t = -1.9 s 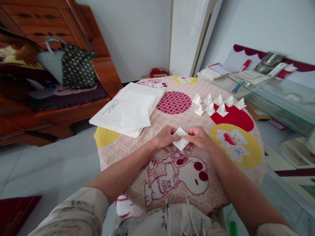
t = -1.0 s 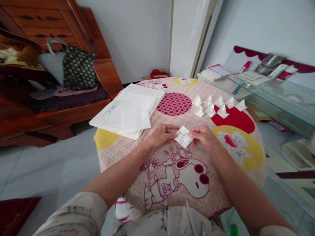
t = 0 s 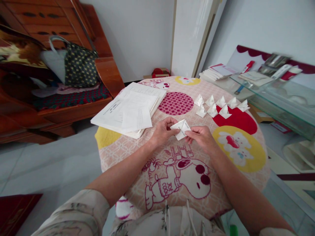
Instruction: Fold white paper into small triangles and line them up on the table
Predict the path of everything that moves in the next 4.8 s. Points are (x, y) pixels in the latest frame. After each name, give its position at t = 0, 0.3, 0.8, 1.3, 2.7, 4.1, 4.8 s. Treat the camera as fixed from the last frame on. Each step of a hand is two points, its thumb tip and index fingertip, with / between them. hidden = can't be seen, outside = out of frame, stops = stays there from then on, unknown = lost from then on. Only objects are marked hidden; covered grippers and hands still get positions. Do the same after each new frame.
folded white paper piece: (181, 128) (183, 129) (187, 131) (182, 141) (183, 139) stops
left hand: (181, 132)/(177, 126) (182, 132)/(179, 131) (182, 133)/(182, 127) (176, 145)/(176, 148) (177, 139)/(174, 141) (178, 140)/(185, 143) (182, 142)/(184, 144)
right hand: (184, 132)/(185, 138) (186, 131)/(187, 136) (189, 133)/(190, 139) (187, 147)/(185, 150) (190, 140)/(193, 144) (190, 141)/(192, 143) (187, 141)/(191, 141)

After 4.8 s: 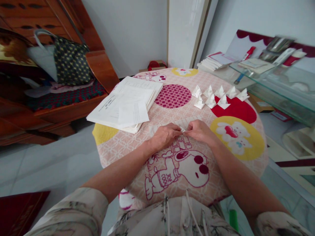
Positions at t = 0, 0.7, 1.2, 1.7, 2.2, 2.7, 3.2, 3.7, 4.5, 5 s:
folded white paper piece: (183, 130) (183, 131) (182, 128) (188, 131) (188, 135) stops
left hand: (180, 135)/(183, 137) (179, 133)/(181, 131) (181, 134)/(185, 121) (179, 124)/(180, 132) (184, 138)/(182, 142) (185, 137)/(182, 141) (186, 139)/(182, 141) (186, 142)/(184, 143) stops

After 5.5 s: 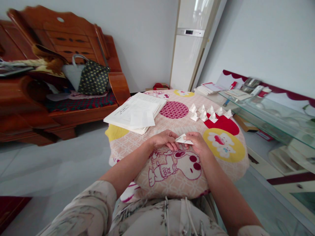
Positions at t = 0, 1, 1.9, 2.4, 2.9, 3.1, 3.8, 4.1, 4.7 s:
folded white paper piece: (183, 139) (183, 136) (183, 137) (183, 137) (185, 133) (185, 132) (183, 130) (182, 132) (179, 132)
left hand: (179, 144)/(181, 145) (181, 138)/(182, 133) (180, 140)/(182, 134) unknown
right hand: (184, 138)/(184, 140) (184, 132)/(184, 137) (184, 133)/(184, 138) (183, 134)/(184, 139) (180, 131)/(181, 139) (179, 133)/(180, 139) (179, 133)/(179, 139) (180, 134)/(180, 141) (184, 134)/(182, 130)

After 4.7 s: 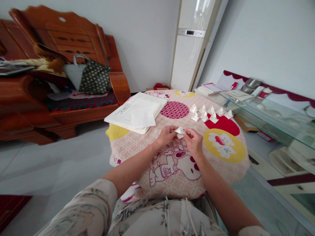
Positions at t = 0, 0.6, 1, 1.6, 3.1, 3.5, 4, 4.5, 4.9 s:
folded white paper piece: (180, 132) (178, 136) (179, 137) (179, 139) (177, 137) (176, 139) (178, 135) (179, 140) (179, 141)
left hand: (180, 133)/(182, 132) (180, 129)/(178, 134) (179, 131)/(176, 136) (179, 133)/(175, 138) (180, 130)/(174, 136) (181, 135)/(177, 137) (181, 134)/(178, 131) (177, 139)/(180, 135) (175, 143)/(178, 142)
right hand: (185, 134)/(182, 130) (186, 135)/(178, 134) (185, 134)/(181, 132) (181, 135)/(181, 139) (179, 139)/(180, 144) (177, 141)/(179, 146) (179, 137)/(179, 143) (182, 141)/(182, 138) (183, 145)/(183, 147)

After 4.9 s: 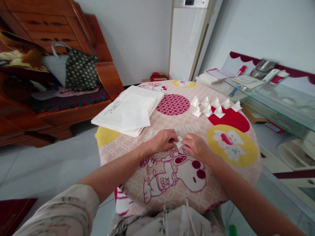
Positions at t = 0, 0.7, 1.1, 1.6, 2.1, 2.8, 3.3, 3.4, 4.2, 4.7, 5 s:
left hand: (174, 145)/(177, 143) (175, 139)/(174, 142) (174, 138)/(173, 141) (174, 139)/(175, 139) (176, 140)/(182, 145) (178, 140)/(179, 137) (182, 138)/(179, 131) (182, 139)/(180, 131) (181, 144)/(185, 134) (180, 147)/(185, 135) (182, 144)/(185, 135)
right hand: (184, 146)/(184, 149) (184, 141)/(185, 145) (183, 140)/(184, 143) (183, 140)/(185, 143) (183, 140)/(185, 141) (185, 142)/(185, 142) (180, 140)/(182, 145) stops

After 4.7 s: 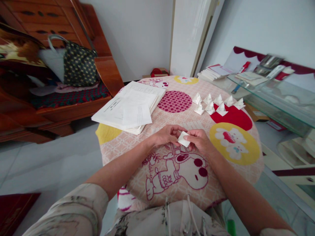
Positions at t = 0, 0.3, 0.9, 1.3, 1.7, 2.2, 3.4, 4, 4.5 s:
folded white paper piece: (184, 139) (183, 139) (183, 134) (185, 131) (183, 132) (180, 141) stops
left hand: (182, 145)/(187, 133) (184, 142)/(187, 133) (184, 133)/(180, 134) (184, 134)/(180, 133) (182, 134)/(183, 133) (176, 145)/(176, 147) (178, 138)/(176, 141) stops
right hand: (183, 137)/(185, 142) (182, 137)/(185, 143) (182, 138)/(183, 139) (185, 135)/(186, 137) (188, 134)/(188, 139) (184, 145)/(182, 149) (186, 143)/(187, 146) stops

